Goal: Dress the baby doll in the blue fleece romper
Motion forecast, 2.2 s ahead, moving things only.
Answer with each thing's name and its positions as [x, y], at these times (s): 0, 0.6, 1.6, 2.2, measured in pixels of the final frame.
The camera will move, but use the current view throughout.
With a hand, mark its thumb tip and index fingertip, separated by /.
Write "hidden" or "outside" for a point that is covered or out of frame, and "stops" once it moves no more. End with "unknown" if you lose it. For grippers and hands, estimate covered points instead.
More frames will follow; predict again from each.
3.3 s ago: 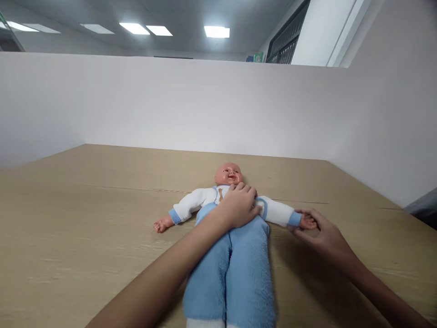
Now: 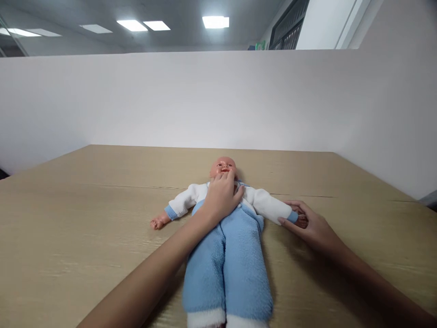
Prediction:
left hand: [242, 187]/[238, 183] [201, 208]/[202, 204] [235, 197]/[237, 194] [257, 206]/[262, 194]
right hand: [280, 219]/[282, 207] [264, 224]/[258, 214] [279, 219]/[280, 203] [279, 216]/[301, 194]

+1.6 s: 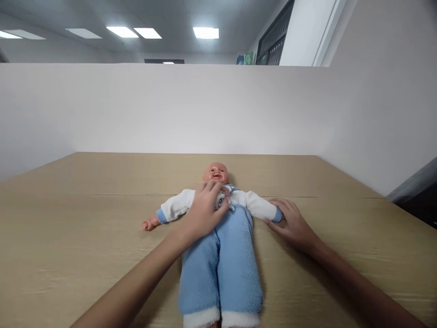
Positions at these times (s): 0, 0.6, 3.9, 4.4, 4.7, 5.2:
baby doll in blue fleece romper: [218, 224] [216, 225] [174, 207] [180, 209] [183, 210] [190, 213]
left hand: [227, 200]/[229, 197] [248, 208]/[252, 197] unknown
right hand: [268, 220]/[269, 204] [268, 216]/[286, 194] [207, 209]/[206, 207] [234, 236]/[228, 226] [250, 243]/[245, 234] [248, 240]/[244, 237]

